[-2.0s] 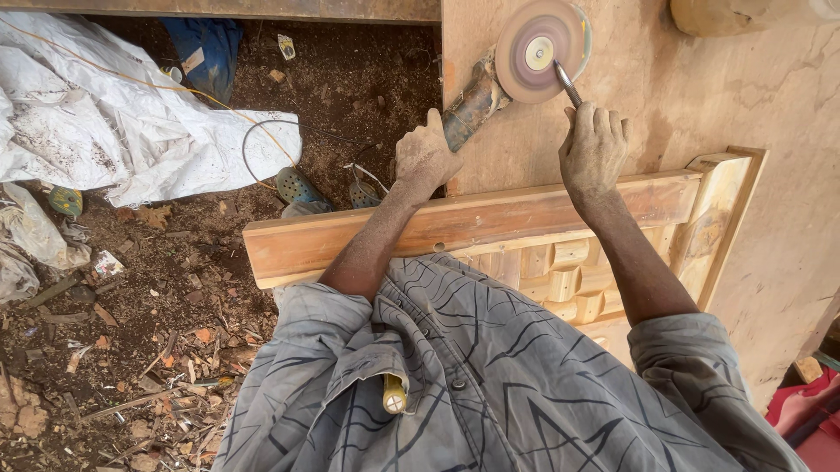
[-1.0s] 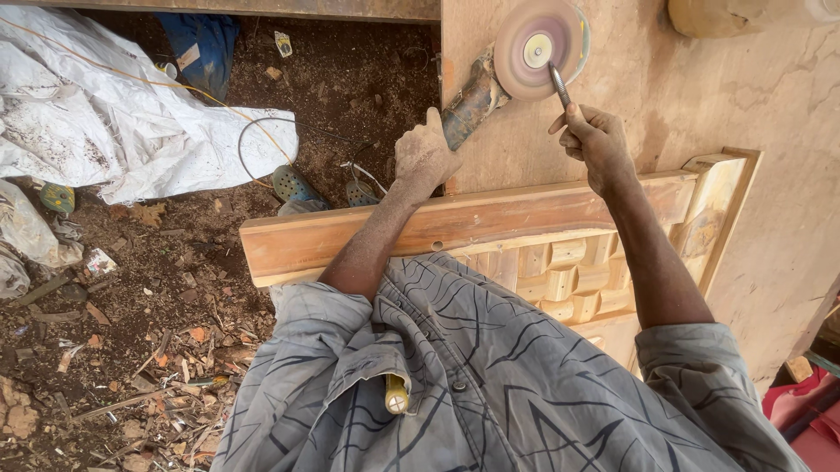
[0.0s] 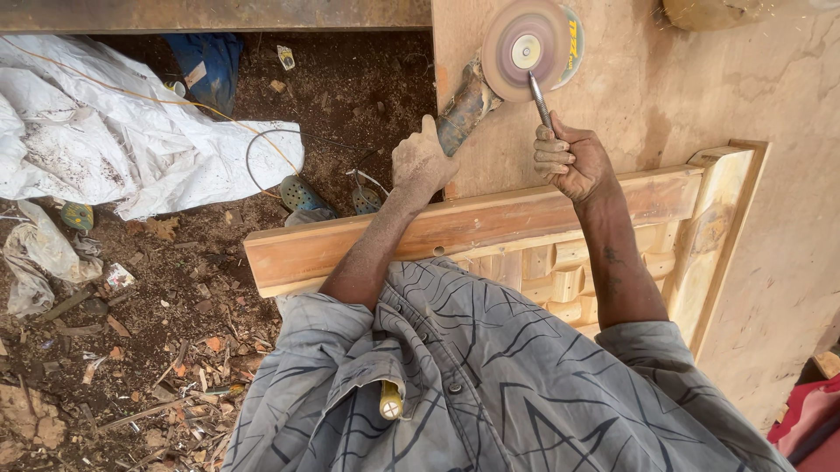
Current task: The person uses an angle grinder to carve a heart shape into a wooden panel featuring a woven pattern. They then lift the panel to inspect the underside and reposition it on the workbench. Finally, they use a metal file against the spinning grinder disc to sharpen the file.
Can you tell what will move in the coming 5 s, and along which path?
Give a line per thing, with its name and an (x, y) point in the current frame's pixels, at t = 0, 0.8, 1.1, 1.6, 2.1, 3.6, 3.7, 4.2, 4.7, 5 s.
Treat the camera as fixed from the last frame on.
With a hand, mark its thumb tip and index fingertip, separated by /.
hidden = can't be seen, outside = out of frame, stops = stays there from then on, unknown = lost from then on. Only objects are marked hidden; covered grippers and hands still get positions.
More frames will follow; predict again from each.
angle grinder: (486, 89) (456, 89) (455, 86) (463, 85) (475, 67) (473, 77) stops
slim metal file: (541, 104) hidden hidden outside (571, 62) (551, 72) (548, 73) (548, 82) (557, 70) (555, 58)
left hand: (451, 156)/(429, 129) (435, 158)/(410, 129) (431, 155)/(408, 124) (434, 158)/(413, 126) (438, 150)/(418, 121) stops
right hand: (556, 117)/(557, 136) outside outside outside (600, 91)/(587, 87) (562, 99)/(555, 106) (560, 102)/(553, 107) (557, 109)/(558, 108) (559, 99)/(565, 92) (558, 93)/(570, 73)

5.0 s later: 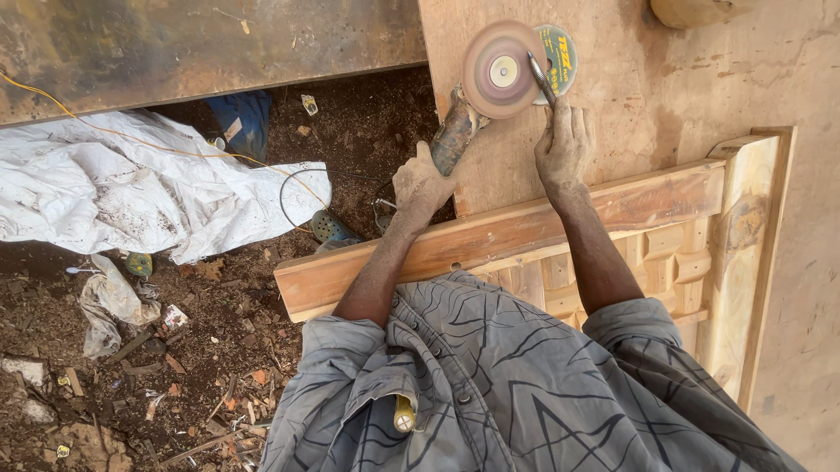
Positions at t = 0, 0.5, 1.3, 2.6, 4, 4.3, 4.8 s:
slim metal file: (543, 83) (541, 97) (531, 114) (531, 116) (533, 116) (537, 105) (538, 106)
right hand: (551, 113)/(559, 94) (546, 125)/(556, 110) (535, 142)/(543, 129) (545, 135)/(529, 150) (550, 132)/(537, 148) (547, 128)/(541, 142) (545, 132)/(549, 137)

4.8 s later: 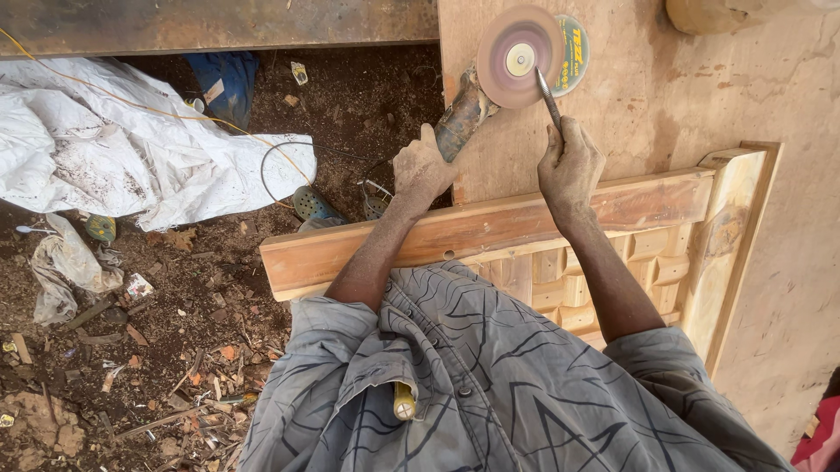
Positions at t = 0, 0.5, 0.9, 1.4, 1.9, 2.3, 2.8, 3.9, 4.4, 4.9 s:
right hand: (553, 126)/(556, 132) (556, 134)/(562, 123) (563, 133)/(568, 112) (566, 138)/(571, 118) (561, 139)/(569, 120) (558, 126)/(562, 132) (554, 130)/(545, 143) (566, 128)/(551, 138) (567, 125)/(560, 133) (561, 122)/(550, 138)

